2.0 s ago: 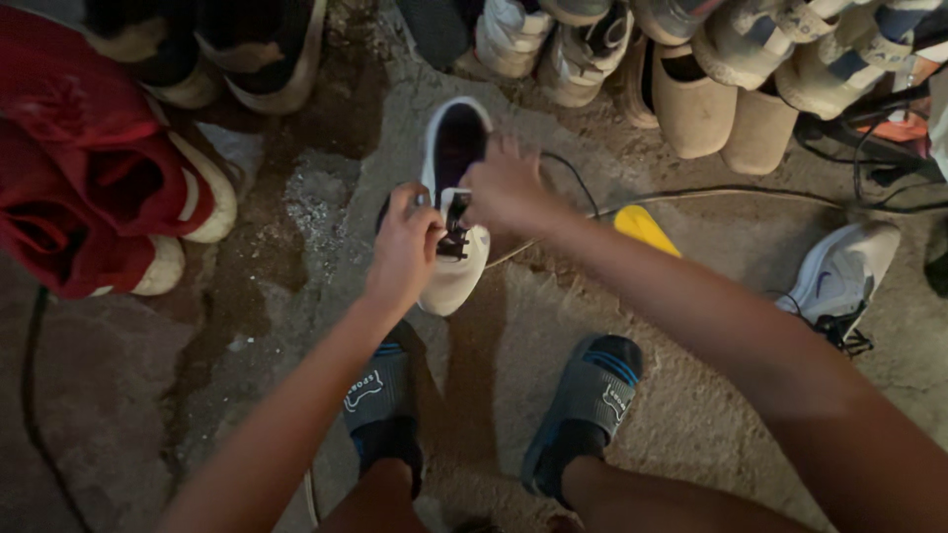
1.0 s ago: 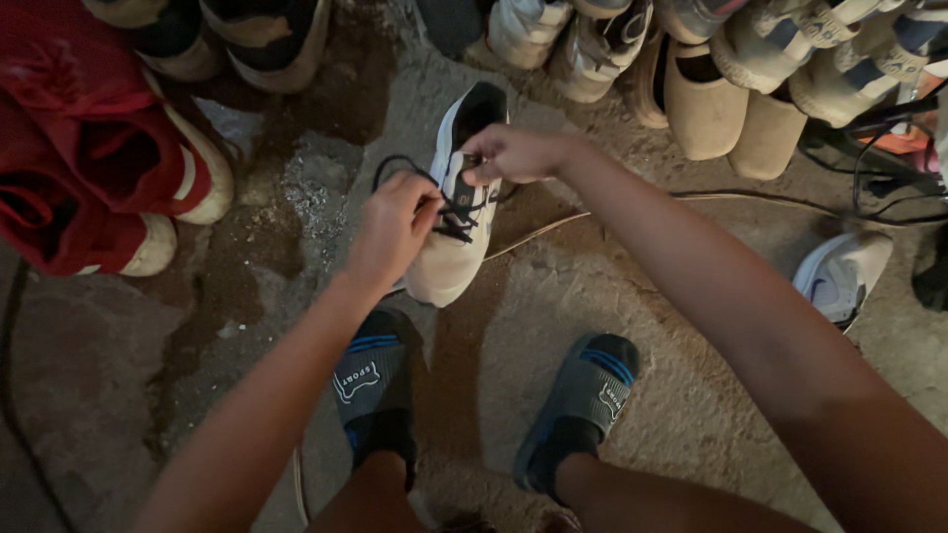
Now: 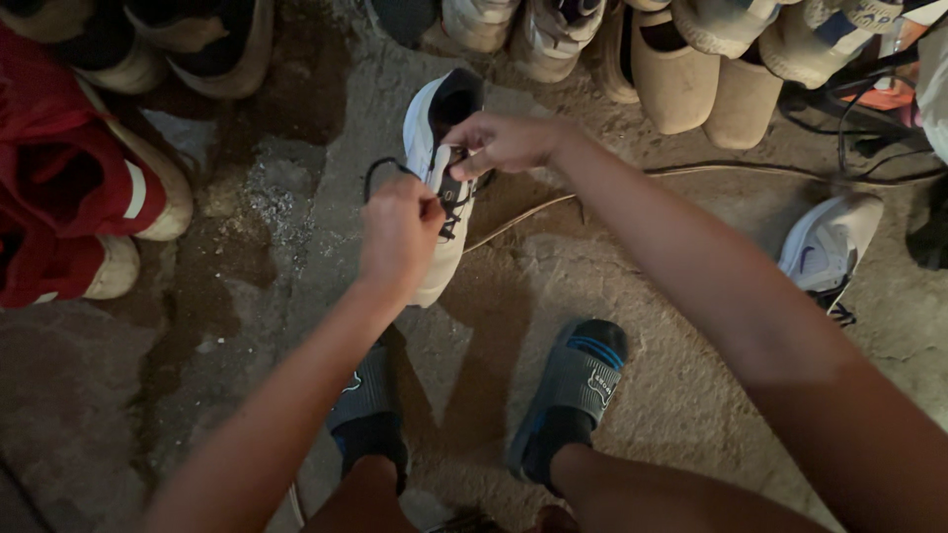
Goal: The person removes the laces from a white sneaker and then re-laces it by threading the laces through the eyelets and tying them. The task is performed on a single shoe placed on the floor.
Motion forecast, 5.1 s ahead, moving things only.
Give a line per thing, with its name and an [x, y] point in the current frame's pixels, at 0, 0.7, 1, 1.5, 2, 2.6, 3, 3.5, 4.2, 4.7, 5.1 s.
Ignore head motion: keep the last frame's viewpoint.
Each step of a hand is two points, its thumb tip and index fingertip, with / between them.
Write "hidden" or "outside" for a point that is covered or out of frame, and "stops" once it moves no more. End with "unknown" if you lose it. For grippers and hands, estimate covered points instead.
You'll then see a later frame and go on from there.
black shoelace: [447, 216] [433, 187] [431, 187] [433, 191] [432, 192] [441, 226] [428, 227] [428, 227] [427, 224] [429, 223] [429, 213]
left hand: [436, 210]/[428, 205] [436, 210]/[425, 211] [438, 214]/[429, 215] [444, 219]/[434, 220] [446, 223]/[435, 222] [433, 203]/[433, 196] [412, 204]/[415, 211] [410, 204]/[419, 208] [421, 206]/[418, 205] [436, 201]/[415, 175] [430, 185]/[422, 162]
right hand: [452, 178]/[441, 173] [469, 189]/[457, 182] [471, 191]/[457, 185] [468, 194]/[456, 188] [464, 198]/[454, 193] [455, 199]/[449, 189] [431, 198]/[426, 168] [445, 211]/[447, 155] [447, 216]/[447, 207] [445, 217]/[448, 201] [463, 217]/[467, 209]

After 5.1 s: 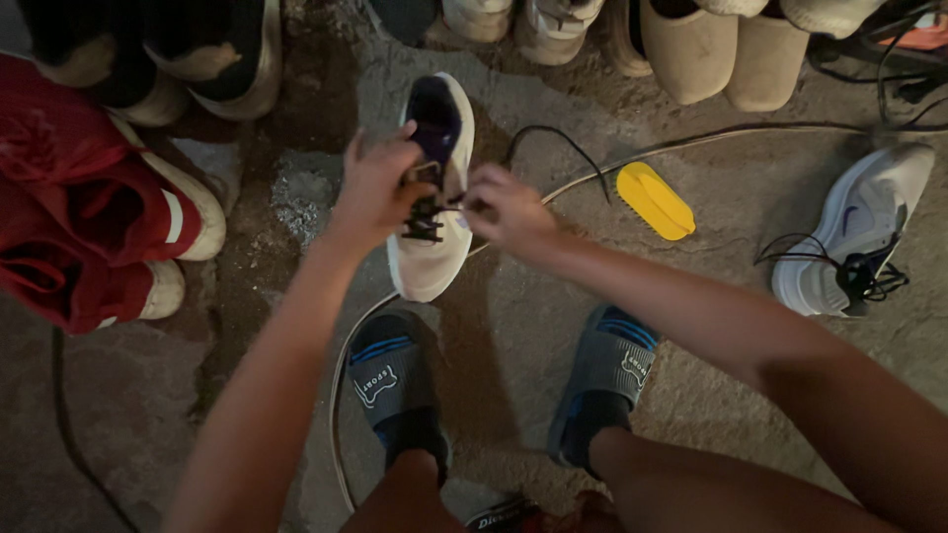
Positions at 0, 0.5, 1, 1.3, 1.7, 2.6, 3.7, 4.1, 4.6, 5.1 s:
white sneaker: [434, 188] [425, 196] [427, 200] [426, 202] [417, 206] [426, 202] [432, 211] stops
black shoelace: [431, 218] [458, 203] [440, 219] [451, 212] [441, 219] [431, 234] [442, 239] [443, 237] [446, 235] [444, 227]
left hand: [429, 190]/[419, 169] [435, 197]/[424, 170] [433, 194]/[425, 166] [427, 177]/[422, 171] [387, 162]/[398, 138] [413, 231]/[412, 223] [427, 229]/[418, 230] [428, 230]/[421, 221] [425, 228]/[413, 222] [434, 207]/[422, 185]
right hand: [465, 219]/[469, 210] [596, 158]/[604, 141] [458, 214]/[469, 204] [559, 177]/[568, 172] [579, 182]/[590, 170] [439, 218]/[441, 210] [446, 218]/[462, 217] [449, 219]/[459, 216] [445, 218]/[454, 223] [463, 211]/[464, 202]

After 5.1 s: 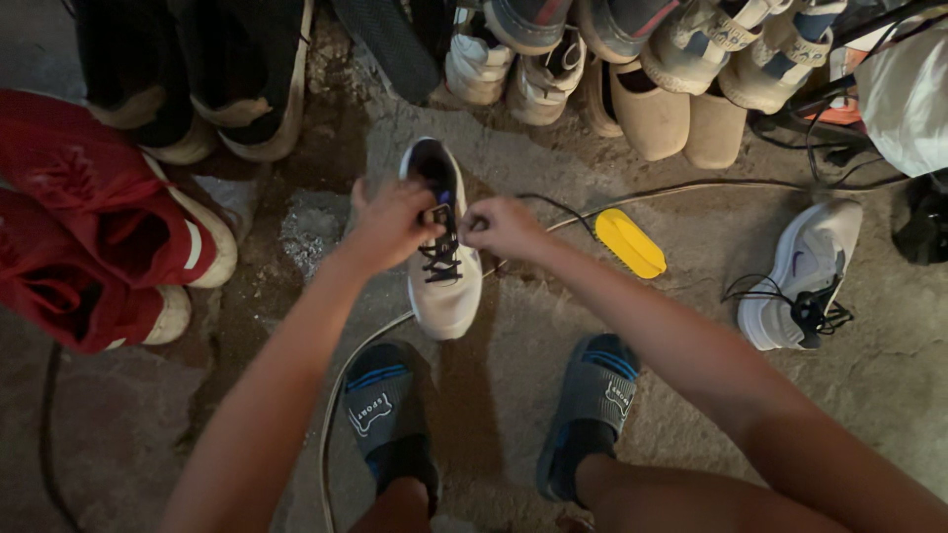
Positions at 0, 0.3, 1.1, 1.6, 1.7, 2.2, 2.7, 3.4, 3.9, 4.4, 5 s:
white sneaker: [440, 238] [446, 232] [453, 218] [455, 211] [455, 212] [456, 214] [457, 213] [468, 210] [453, 225] stops
black shoelace: [447, 255] [460, 245] [471, 225] [481, 218] [480, 218] [483, 219] [482, 221] [492, 206] [482, 218] [476, 222] [470, 228]
left hand: [441, 234]/[431, 215] [444, 225]/[435, 214] [454, 212]/[443, 191] [462, 221]/[441, 199] [460, 208]/[439, 192] [454, 203]/[434, 187] [447, 200]/[435, 199] [448, 194]/[432, 176] [443, 234]/[431, 179] [456, 260]/[452, 230] [456, 257]/[448, 241]
right hand: [466, 240]/[466, 232] [472, 230]/[474, 219] [476, 205]/[479, 198] [495, 199]/[500, 191] [492, 198]/[500, 189] [496, 190]/[508, 183] [496, 193]/[508, 182] [512, 149]/[523, 144] [528, 153]/[541, 142] [506, 189]/[523, 176] [501, 198]/[521, 187]

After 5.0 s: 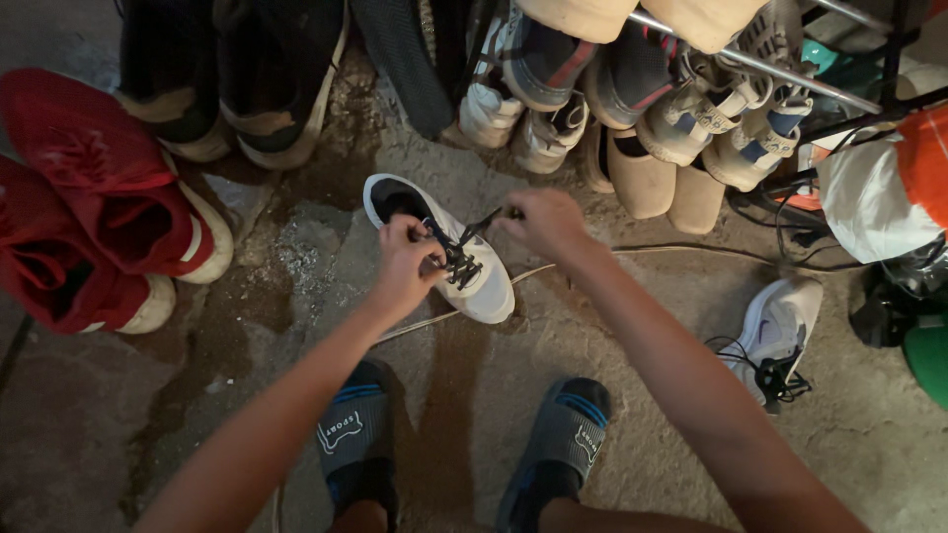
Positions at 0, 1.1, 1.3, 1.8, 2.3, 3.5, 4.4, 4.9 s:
white sneaker: [441, 249] [436, 249] [434, 250] [432, 251] [420, 267] [431, 271] stops
black shoelace: [461, 252] [465, 242] [463, 240] [462, 241] [448, 266] [435, 285] [443, 293] [448, 291]
left hand: [444, 278]/[439, 261] [431, 251]/[417, 228] [429, 250]/[419, 234] [425, 255]/[413, 246] [410, 261]/[426, 226] [410, 279]/[407, 280] [450, 268]/[436, 264] [441, 272]/[441, 258]
right hand: [493, 227]/[512, 220] [516, 214]/[533, 206] [524, 212]/[540, 203] [522, 210]/[538, 203] [521, 232]/[538, 231] [451, 258]/[458, 248] stops

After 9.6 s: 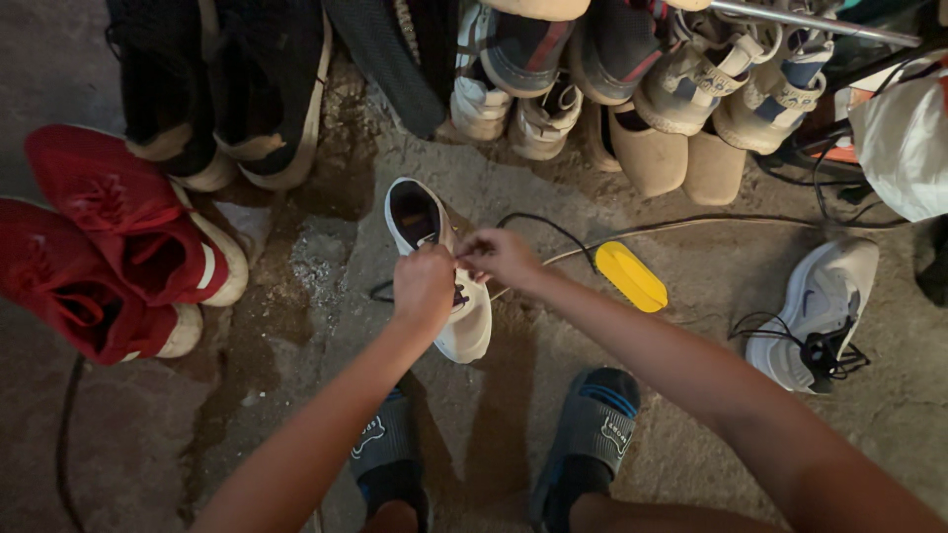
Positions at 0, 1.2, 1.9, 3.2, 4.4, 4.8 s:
white sneaker: [440, 271] [459, 259] [450, 263] [450, 270] [435, 287] [435, 284]
black shoelace: [458, 290] [470, 269] [472, 268] [455, 290] [454, 301] [452, 298]
left hand: [447, 266]/[443, 266] [449, 260]/[448, 252] [434, 272]/[434, 266] [449, 274]/[442, 264] [447, 289]/[444, 277] [443, 288]/[438, 267]
right hand: [462, 261]/[461, 256] [483, 242]/[472, 234] [537, 213]/[548, 199] [466, 261]/[469, 266] [468, 265]/[469, 261] [465, 272]/[468, 259]

